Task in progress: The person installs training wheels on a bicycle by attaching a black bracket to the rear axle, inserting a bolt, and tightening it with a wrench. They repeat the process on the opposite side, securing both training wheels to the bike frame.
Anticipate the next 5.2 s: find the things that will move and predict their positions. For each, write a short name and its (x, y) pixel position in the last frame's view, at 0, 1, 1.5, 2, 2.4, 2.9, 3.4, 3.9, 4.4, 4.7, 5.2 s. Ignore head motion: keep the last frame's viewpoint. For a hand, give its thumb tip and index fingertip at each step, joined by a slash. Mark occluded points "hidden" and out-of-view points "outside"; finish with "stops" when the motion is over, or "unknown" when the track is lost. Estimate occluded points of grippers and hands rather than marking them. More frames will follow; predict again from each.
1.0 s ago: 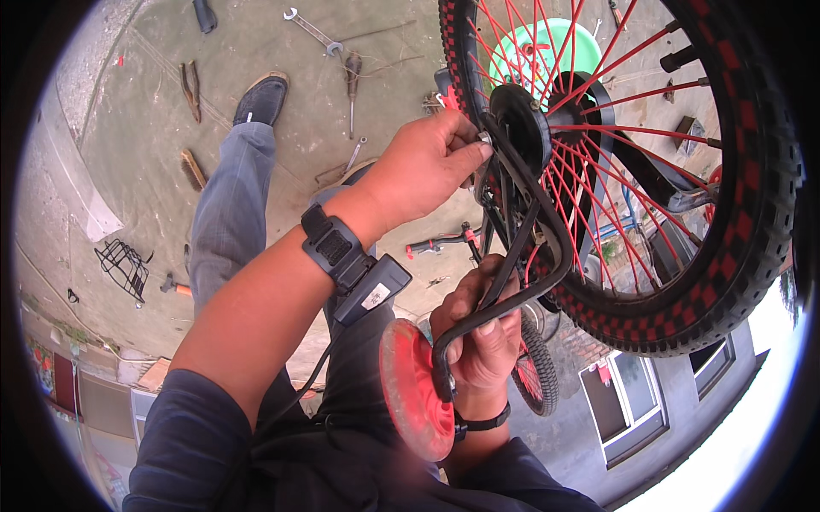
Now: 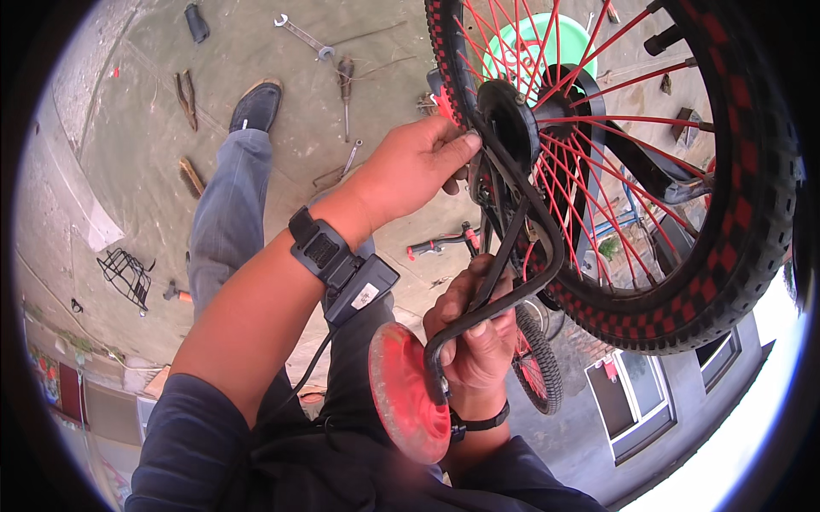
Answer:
red training wheel with black bracket: (443, 338) (460, 340) (463, 337) (459, 334) (460, 333) (451, 329) (455, 331) (462, 336) (450, 334) (460, 329) (460, 329)
left hand: (472, 141)/(467, 156) (477, 141)/(467, 151) (470, 151)/(454, 146) (475, 145)/(459, 138) (475, 136)/(468, 154) (473, 145)/(456, 136) (477, 146)/(458, 149) (468, 149)/(451, 142) (341, 172)/(335, 155) (217, 262)/(213, 242) (158, 377)/(150, 347)
right hand: (473, 321)/(477, 256) (485, 322)/(484, 254) (489, 315)/(486, 250) (483, 310)/(481, 243) (487, 309)/(481, 240) (485, 304)/(479, 236) (484, 303)/(480, 234) (488, 305)/(467, 232) (511, 293)/(466, 242) (519, 305)/(490, 274) (503, 354)/(494, 335)

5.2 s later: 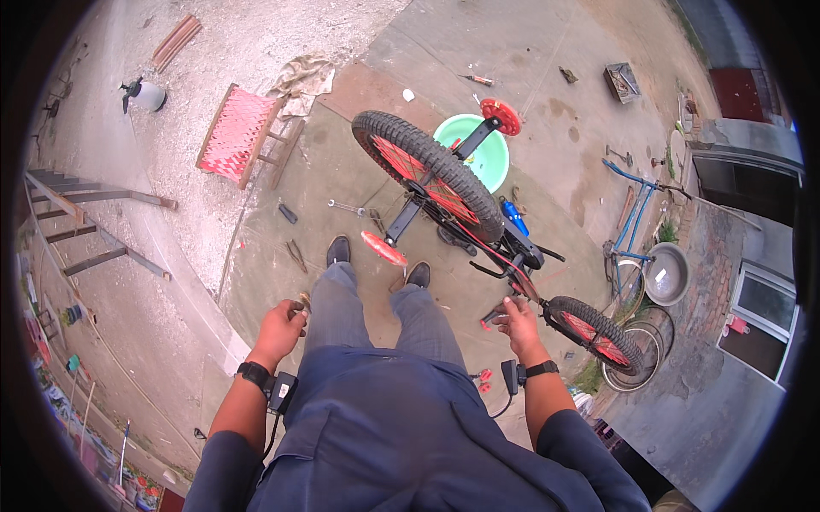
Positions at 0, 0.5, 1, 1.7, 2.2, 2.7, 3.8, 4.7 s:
left hand: (303, 313)/(301, 309) (274, 307)/(272, 301) (287, 322)/(284, 312) (287, 289)/(286, 278) (260, 248)/(262, 241) (273, 245)/(274, 237) (406, 302)/(402, 290) (405, 278)/(398, 268)
right hand: (506, 299)/(504, 298) (505, 338)/(504, 333) (512, 349)/(507, 343) (498, 373)/(494, 367) (468, 381)/(465, 376) (440, 399)/(436, 395) (418, 437)/(413, 431) (411, 435)/(404, 428)

